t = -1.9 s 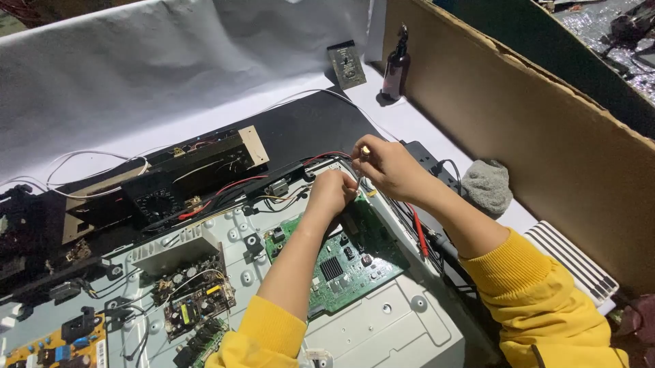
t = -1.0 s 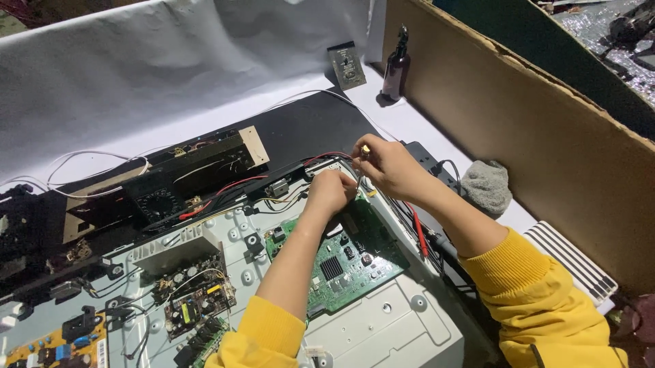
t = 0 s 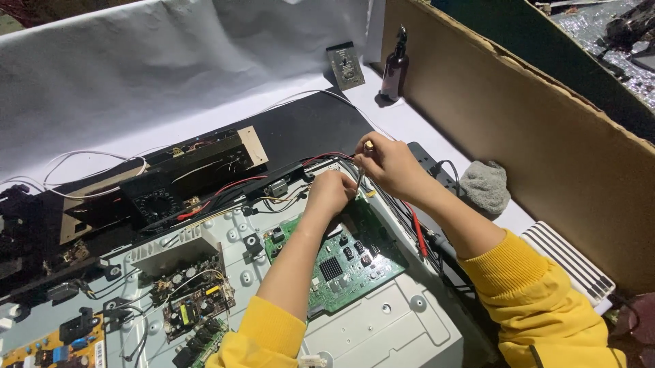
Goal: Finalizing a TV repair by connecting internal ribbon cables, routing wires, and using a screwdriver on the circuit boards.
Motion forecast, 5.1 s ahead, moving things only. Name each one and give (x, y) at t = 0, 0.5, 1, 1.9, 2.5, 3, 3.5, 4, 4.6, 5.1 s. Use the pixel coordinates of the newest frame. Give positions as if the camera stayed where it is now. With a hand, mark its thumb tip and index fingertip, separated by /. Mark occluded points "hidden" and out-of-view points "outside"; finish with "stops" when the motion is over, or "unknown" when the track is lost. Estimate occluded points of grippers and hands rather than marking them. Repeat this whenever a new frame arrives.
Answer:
left hand: (352, 193)/(356, 189) (355, 194)/(357, 189) (355, 196)/(356, 190) (364, 187)/(358, 179) (362, 186)/(357, 182) (361, 187)/(357, 182) (359, 190)/(357, 189) (353, 193)/(358, 187) (365, 186)/(356, 177) (362, 184)/(360, 180)
right hand: (362, 159)/(357, 151) (362, 162)/(356, 154) (364, 154)/(359, 147) (357, 157)/(355, 151) (358, 159)/(349, 143) (358, 156)/(347, 141) (354, 154)/(351, 143) (363, 157)/(357, 148) (350, 159)/(358, 148) (361, 151)/(353, 144)

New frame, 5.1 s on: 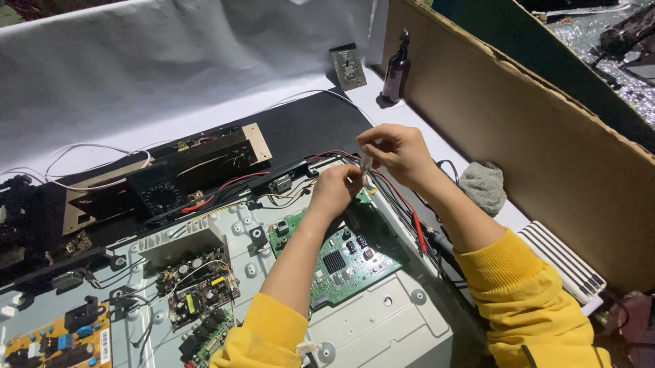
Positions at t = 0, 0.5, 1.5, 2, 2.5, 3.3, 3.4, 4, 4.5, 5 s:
right hand: (366, 148)/(358, 141) (371, 150)/(363, 143) (358, 150)/(356, 135) (365, 148)/(357, 139) (359, 146)/(365, 140) (357, 146)/(373, 143) (357, 155)/(356, 131) (359, 145)/(365, 140) (359, 154)/(360, 132) (365, 148)/(363, 140)

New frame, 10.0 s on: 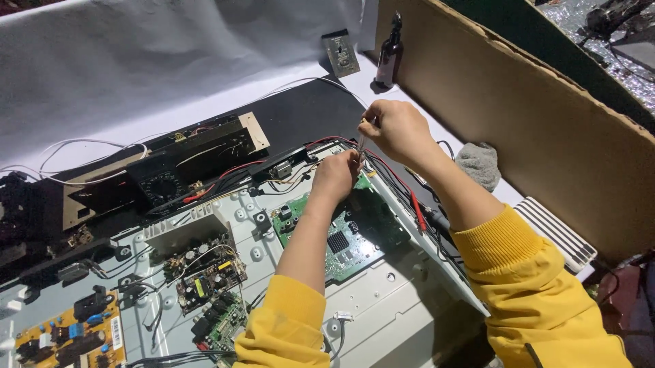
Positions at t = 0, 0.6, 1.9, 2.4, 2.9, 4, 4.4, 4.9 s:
clear-handled screwdriver with gold cap: (361, 142) (419, 147) (488, 272) (442, 294) (448, 296) (443, 292) (446, 292) (451, 294)
left hand: (359, 168)/(357, 165) (393, 164)/(395, 166) outside outside outside (376, 274)/(369, 273) (376, 277)/(370, 273) (385, 282)/(385, 277)
right hand: (361, 126)/(366, 120) (409, 143)/(414, 132) (485, 284)/(461, 267) (438, 292)/(431, 286) (454, 293)/(443, 286) (442, 286)/(436, 281) (448, 287)/(441, 280) (451, 289)/(445, 283)

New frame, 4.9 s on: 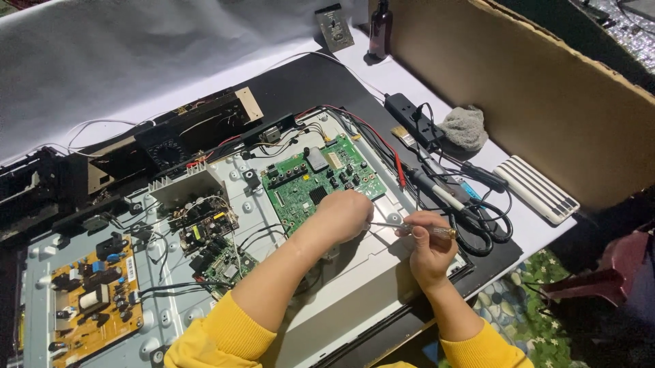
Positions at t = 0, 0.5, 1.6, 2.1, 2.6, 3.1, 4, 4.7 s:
clear-handled screwdriver with gold cap: (414, 229) (412, 228) (412, 230) (416, 230) (425, 228) (423, 231) (421, 230) (455, 148)
left hand: (363, 228)/(364, 224) (352, 215)/(354, 210) (361, 226)/(365, 220) (367, 227)/(368, 225) (364, 176)/(367, 174) (355, 175)/(363, 182) (377, 178)/(375, 181) (378, 178)/(379, 181)
right hand: (413, 224)/(410, 221) (415, 222)/(413, 220) (413, 224)/(410, 220) (417, 226)/(415, 222) (437, 226)/(432, 221) (431, 230)/(423, 224) (430, 229)/(423, 224) (467, 138)/(460, 138)

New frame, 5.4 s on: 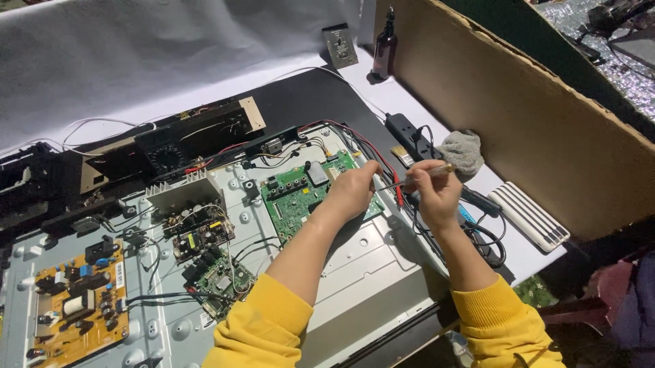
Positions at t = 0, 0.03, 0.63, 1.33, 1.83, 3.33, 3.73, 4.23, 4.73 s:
clear-handled screwdriver with gold cap: (416, 179) (416, 179) (407, 177) (401, 172) (400, 171) (397, 172) (391, 175) stops
right hand: (414, 169)/(410, 169) (412, 170)/(408, 170) (403, 170)/(401, 168) (396, 164)/(396, 164) (396, 163)/(395, 162) (392, 163)/(393, 162) (381, 166)/(384, 167) stops

